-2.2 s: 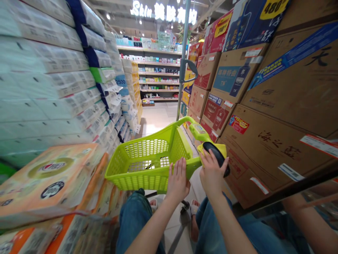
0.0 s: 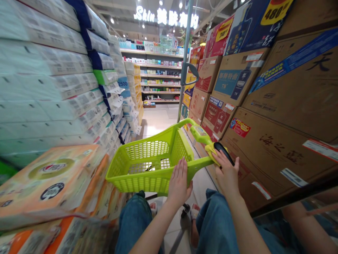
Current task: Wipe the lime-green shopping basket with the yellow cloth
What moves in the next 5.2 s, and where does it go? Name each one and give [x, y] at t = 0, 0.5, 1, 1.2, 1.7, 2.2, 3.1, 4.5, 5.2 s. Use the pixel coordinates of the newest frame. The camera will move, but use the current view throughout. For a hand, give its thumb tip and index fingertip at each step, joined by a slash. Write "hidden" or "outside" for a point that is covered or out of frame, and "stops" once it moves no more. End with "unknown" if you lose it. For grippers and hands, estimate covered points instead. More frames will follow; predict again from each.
yellow cloth with dark backing: [219, 153] [217, 153] [214, 156] [217, 156] [220, 155] [220, 155] [201, 161] [220, 154] [217, 153]
right hand: [217, 166]/[207, 154] [213, 166]/[202, 156] [211, 170]/[198, 159] [209, 170]/[200, 157] [213, 169]/[203, 157] [217, 168]/[208, 156] [200, 176]/[188, 164] [216, 167]/[207, 156] [219, 156]/[209, 155]

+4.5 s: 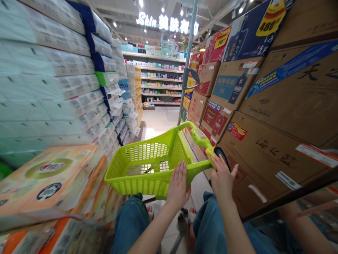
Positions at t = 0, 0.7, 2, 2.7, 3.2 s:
lime-green shopping basket cart: [160, 161] [162, 161] [160, 153] [155, 150] [151, 147]
yellow cloth with dark backing: [217, 156] [215, 155] [186, 168] [171, 169] [159, 174]
left hand: [187, 184]/[186, 164] [186, 182]/[189, 164] [157, 163]/[161, 166] [142, 156]/[145, 154] [162, 181]/[158, 159]
right hand: [213, 169]/[205, 158] [216, 159]/[207, 157] [189, 175]/[180, 176] [153, 177]/[149, 165] [170, 180]/[159, 169]

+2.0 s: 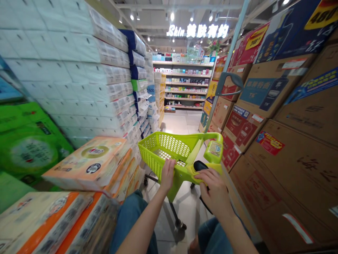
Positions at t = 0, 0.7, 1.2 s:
lime-green shopping basket cart: [177, 153] [172, 149] [169, 146]
yellow cloth with dark backing: [201, 171] [186, 170] [174, 172]
left hand: [173, 162]/[177, 165] [161, 152]/[164, 152] [177, 179]/[174, 158]
right hand: [204, 179]/[195, 179] [169, 173]/[167, 162] [184, 180]/[175, 167]

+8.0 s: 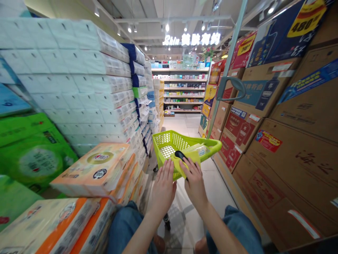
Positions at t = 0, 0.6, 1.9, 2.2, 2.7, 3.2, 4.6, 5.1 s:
yellow cloth with dark backing: [184, 162] [181, 163] [193, 156] [183, 163] [185, 161] [190, 159] [194, 155] [191, 157]
right hand: [190, 177]/[180, 160] [185, 180]/[173, 164] [199, 172]/[186, 158] [188, 179]/[176, 164] [189, 177]/[178, 163] [193, 176]/[181, 161] [196, 171]/[184, 157] [193, 174]/[181, 159]

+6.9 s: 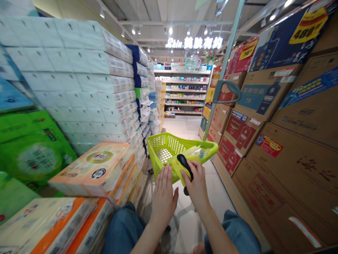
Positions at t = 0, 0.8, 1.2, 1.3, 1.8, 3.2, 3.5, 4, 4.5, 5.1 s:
lime-green shopping basket cart: [174, 150] [174, 151] [173, 151] [174, 152] [174, 151] [176, 156] [177, 159] [176, 164] [173, 162] [169, 157]
yellow cloth with dark backing: [181, 169] [194, 169] [192, 167] [191, 167] [190, 164] [196, 162] [197, 162] [196, 165] [191, 166] [185, 170]
left hand: [174, 185]/[171, 168] [173, 186]/[171, 167] [173, 186]/[171, 167] [173, 186]/[171, 168] [172, 186]/[171, 168] [172, 187]/[171, 168] [174, 188]/[173, 168] [171, 188]/[171, 170] [165, 190]/[165, 173] [158, 190]/[158, 174]
right hand: [185, 170]/[187, 161] [196, 164]/[200, 157] [194, 169]/[189, 163] [190, 173]/[188, 160] [191, 180]/[185, 160] [198, 178]/[188, 161] [199, 177]/[188, 160] [197, 181]/[185, 162] [194, 187]/[183, 166] [187, 189]/[178, 171]

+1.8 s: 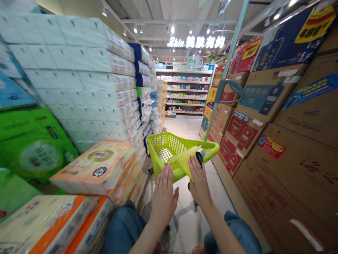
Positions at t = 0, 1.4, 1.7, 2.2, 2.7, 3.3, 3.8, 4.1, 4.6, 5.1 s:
lime-green shopping basket cart: [175, 150] [177, 156] [179, 159] [177, 164] [174, 161] [170, 156] [172, 161] [174, 161] [176, 158] [176, 159]
yellow cloth with dark backing: [191, 164] [197, 162] [199, 162] [197, 165] [192, 166] [187, 170] [190, 173] [167, 184] [172, 181] [178, 179]
left hand: [173, 186]/[172, 167] [172, 187]/[172, 168] [175, 187]/[174, 168] [172, 188]/[172, 170] [166, 190]/[166, 173] [159, 190]/[159, 174] [157, 196]/[157, 179] [154, 201]/[155, 180] [159, 199]/[159, 181] [162, 198]/[159, 180]
right hand: [192, 180]/[187, 160] [199, 178]/[189, 161] [200, 178]/[189, 160] [198, 181]/[186, 162] [195, 187]/[184, 166] [187, 189]/[179, 171] [193, 194]/[183, 172] [168, 203]/[158, 183] [176, 201]/[164, 182] [182, 198]/[171, 178]

